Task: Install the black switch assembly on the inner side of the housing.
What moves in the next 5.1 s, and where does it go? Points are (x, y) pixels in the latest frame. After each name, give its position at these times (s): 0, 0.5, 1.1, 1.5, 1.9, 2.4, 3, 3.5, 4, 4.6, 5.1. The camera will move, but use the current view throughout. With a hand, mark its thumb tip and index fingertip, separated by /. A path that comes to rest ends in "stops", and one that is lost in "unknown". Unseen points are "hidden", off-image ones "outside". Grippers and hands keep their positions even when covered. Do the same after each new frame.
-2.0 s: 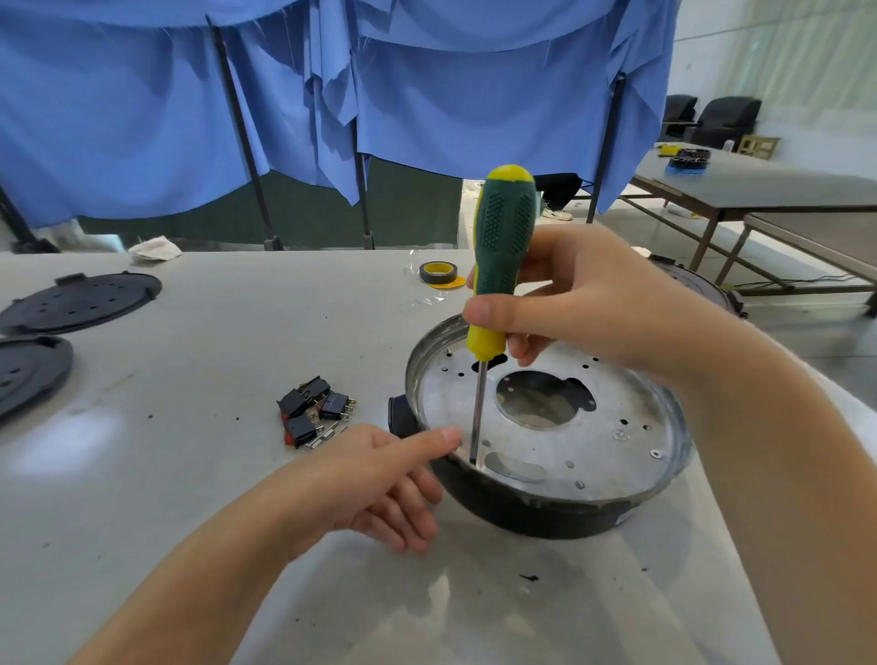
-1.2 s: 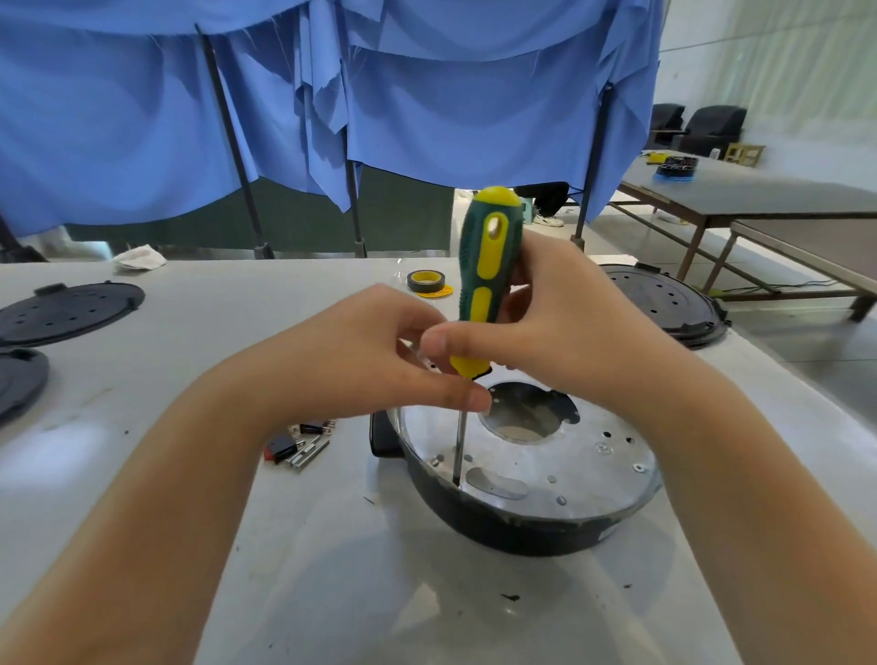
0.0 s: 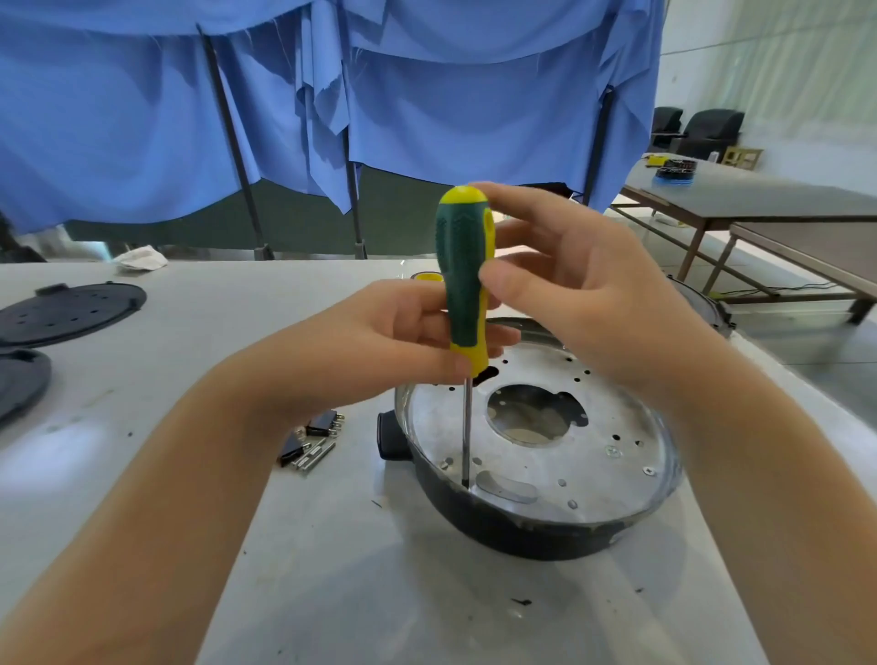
green and yellow screwdriver: (466, 304) (497, 308) (505, 309) (496, 308) (484, 307) (494, 317) (491, 317) (490, 324) (484, 323) (506, 317) (633, 295)
left hand: (477, 374)/(510, 324) (508, 379)/(503, 309) (533, 392)/(502, 277) (481, 374)/(497, 240) (448, 416)/(429, 338) (472, 434)/(419, 342) (471, 428)/(413, 339) (471, 430)/(418, 344) (472, 429)/(419, 345) (472, 433)/(421, 346) (408, 389)/(412, 398)
right hand: (477, 270)/(453, 202) (449, 277)/(477, 226) (439, 272)/(521, 226) (494, 293)/(469, 189) (474, 288)/(454, 191) (465, 293)/(473, 240) (478, 259)/(447, 258) (453, 255)/(466, 238) (452, 247)/(472, 255) (462, 216)/(544, 266) (701, 264)/(678, 284)

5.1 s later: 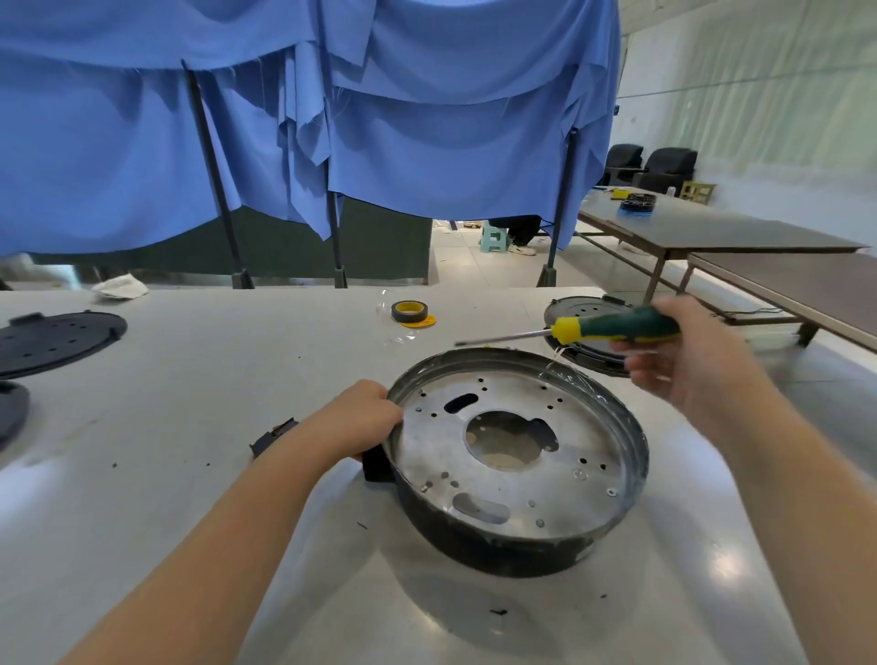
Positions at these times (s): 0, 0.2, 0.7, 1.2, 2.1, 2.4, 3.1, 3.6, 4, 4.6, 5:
green and yellow screwdriver: (592, 328) (608, 356) (620, 408) (615, 408) (615, 403) (615, 395) (612, 389) (599, 404) (599, 396) (606, 430) (603, 429)
round black housing with metal plate: (514, 457) (503, 458) (457, 438) (450, 406) (467, 430) (481, 444) (473, 463) (466, 431) (471, 434) (459, 422) (479, 421)
left hand: (391, 415)/(395, 423) (378, 412)/(383, 421) (342, 398)/(337, 401) (325, 426)/(318, 426) (351, 446)/(359, 449) (365, 416)/(368, 455) (335, 451)/(338, 452) (377, 464)/(368, 434) (374, 440)/(376, 450) (410, 453)/(400, 449) (321, 423)/(329, 438)
right hand: (647, 301)/(629, 319) (640, 370)/(618, 364) (629, 421)/(611, 429) (616, 426)/(625, 403) (568, 420)/(577, 426) (594, 424)/(608, 431) (582, 385)/(588, 414) (567, 421)/(574, 431) (581, 399)/(576, 424) (610, 438)/(612, 431) (608, 433)/(615, 420)

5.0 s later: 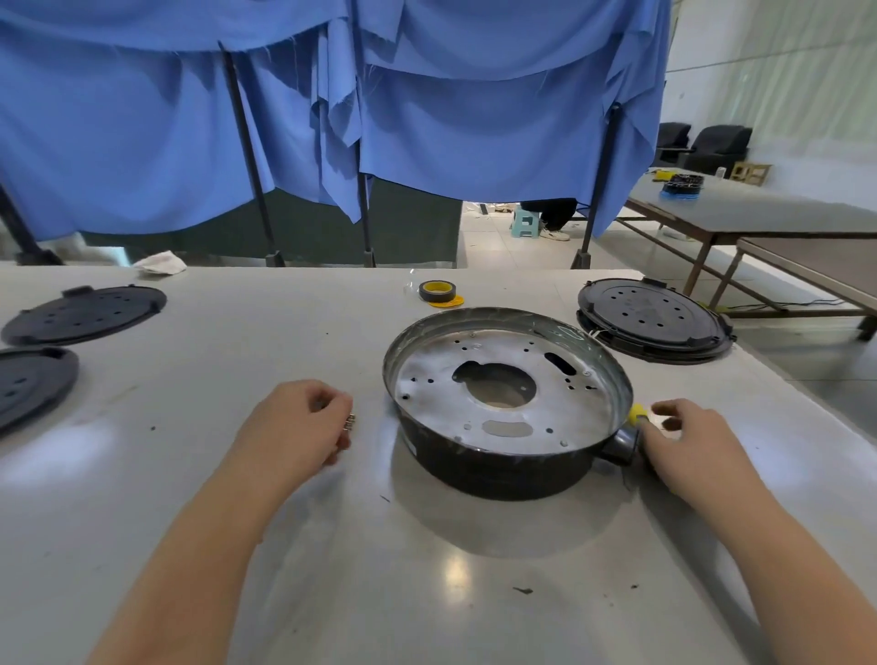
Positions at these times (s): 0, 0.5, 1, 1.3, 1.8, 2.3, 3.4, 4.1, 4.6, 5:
green and yellow screwdriver: (639, 415) (649, 431) stops
round black housing with metal plate: (506, 400) (505, 401) (503, 402) (503, 402) (507, 400) (507, 400) (491, 355) (474, 320) (506, 352) (496, 401)
small metal spacer sleeve: hidden (328, 448) hidden hidden hidden (507, 443) (617, 372) (550, 324) hidden hidden
left hand: (345, 396)/(353, 411) (317, 449)/(326, 435) (322, 438)/(337, 438) (336, 436)/(343, 442) (492, 430)/(478, 409) (508, 428)/(490, 439) (457, 407)/(429, 402) (434, 370)/(419, 357) (482, 412)/(446, 410) (494, 479)/(472, 461)
right hand: (643, 419)/(651, 406) (534, 434)/(528, 445) (539, 430)/(532, 451) (540, 428)/(533, 450) (504, 442)/(497, 416) (501, 452)/(511, 448) (624, 378)/(624, 378) (550, 332)/(544, 332) (581, 384)/(566, 388) (594, 493)/(540, 483)

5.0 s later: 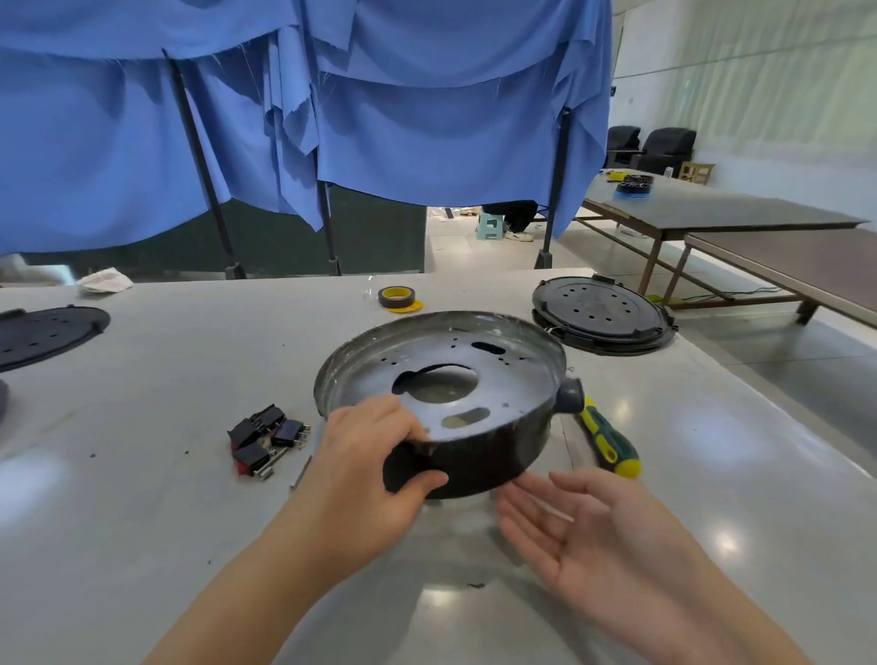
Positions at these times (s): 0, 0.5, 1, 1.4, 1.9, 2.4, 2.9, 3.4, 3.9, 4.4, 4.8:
long metal screw: (302, 473) (302, 473) (302, 473) (302, 473) (307, 466) (369, 454) (452, 437) (494, 413) (463, 456) (467, 465) (470, 468)
left hand: (446, 479)/(422, 463) (438, 460)/(365, 472) (434, 459)/(368, 476) (284, 397)/(302, 385) (304, 469)/(283, 473) (294, 393)/(296, 402) (451, 444)/(454, 440) (471, 476)/(451, 467) (452, 493)/(423, 493) stops
right hand: (538, 484)/(491, 479) (508, 519)/(460, 500) (546, 519)/(469, 494) (491, 443)/(485, 444) (461, 457)/(459, 477) (472, 443)/(463, 426) (463, 452)/(451, 432) (491, 418)/(483, 381) (463, 438)/(451, 431) (469, 459)/(467, 449) (474, 423)/(469, 417)

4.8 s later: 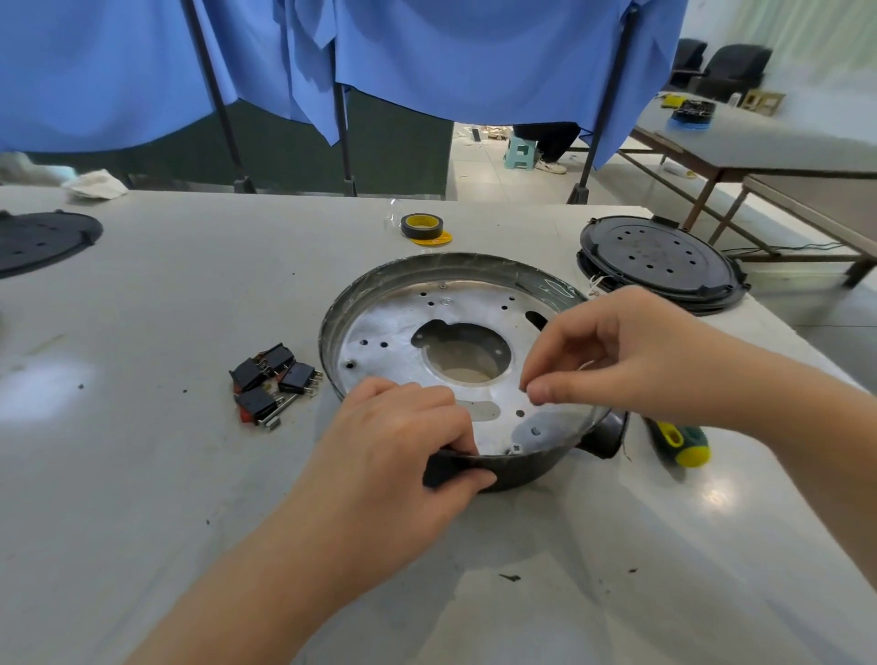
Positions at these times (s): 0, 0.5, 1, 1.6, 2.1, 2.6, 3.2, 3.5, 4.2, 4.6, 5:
green and yellow screwdriver: (667, 431) (667, 431) (747, 405) hidden hidden (718, 211) hidden (713, 243) (729, 254) (731, 256) hidden
left hand: (489, 473)/(454, 471) (519, 449)/(459, 477) (503, 402)/(497, 414) (520, 437)/(535, 442) (536, 437)/(533, 447) (538, 442)/(550, 452) (530, 442)/(541, 450) (539, 435)/(546, 445) (538, 437)/(528, 449) (534, 436)/(519, 438) (522, 439)/(557, 447)
right hand: (527, 397)/(519, 388) (629, 350)/(654, 354) (641, 369)/(658, 345) (734, 253)/(689, 201) (582, 202)/(538, 244) (594, 232)/(571, 260) (568, 231)/(580, 266) stops

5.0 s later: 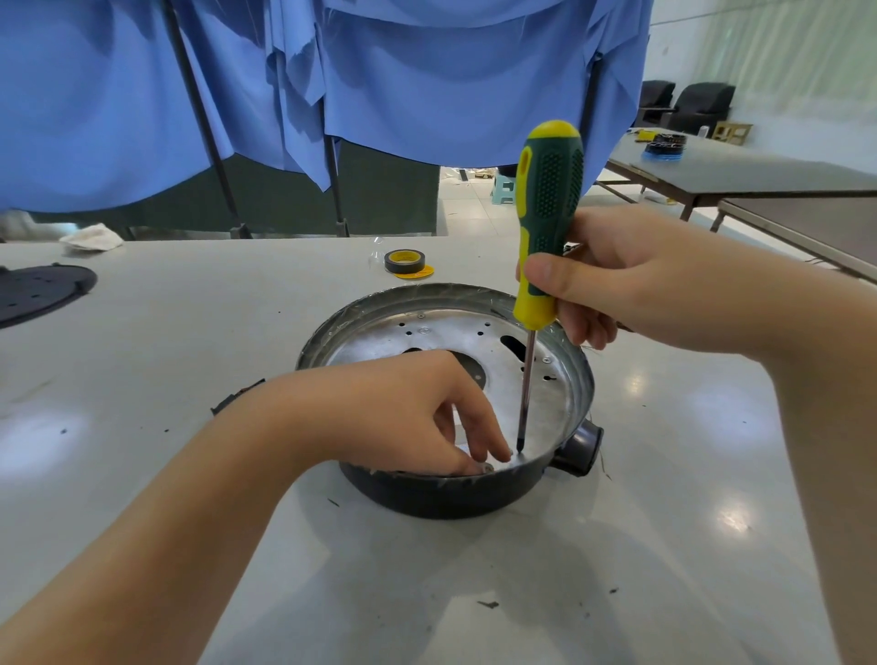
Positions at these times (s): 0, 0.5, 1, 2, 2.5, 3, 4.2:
green and yellow screwdriver: (541, 262) (542, 260) (541, 260) (549, 240) (517, 270) stops
left hand: (490, 458)/(524, 464) (498, 454)/(501, 462) (503, 458)/(501, 467) (494, 458)/(496, 468) (482, 463)/(486, 467) (485, 465)/(487, 470) (492, 413)/(530, 403)
right hand: (513, 256)/(525, 282) (513, 256)/(527, 288) (512, 258)/(526, 291) (522, 231)/(528, 279) (501, 270)/(505, 309) (482, 292)/(494, 307) (530, 295)/(474, 229)

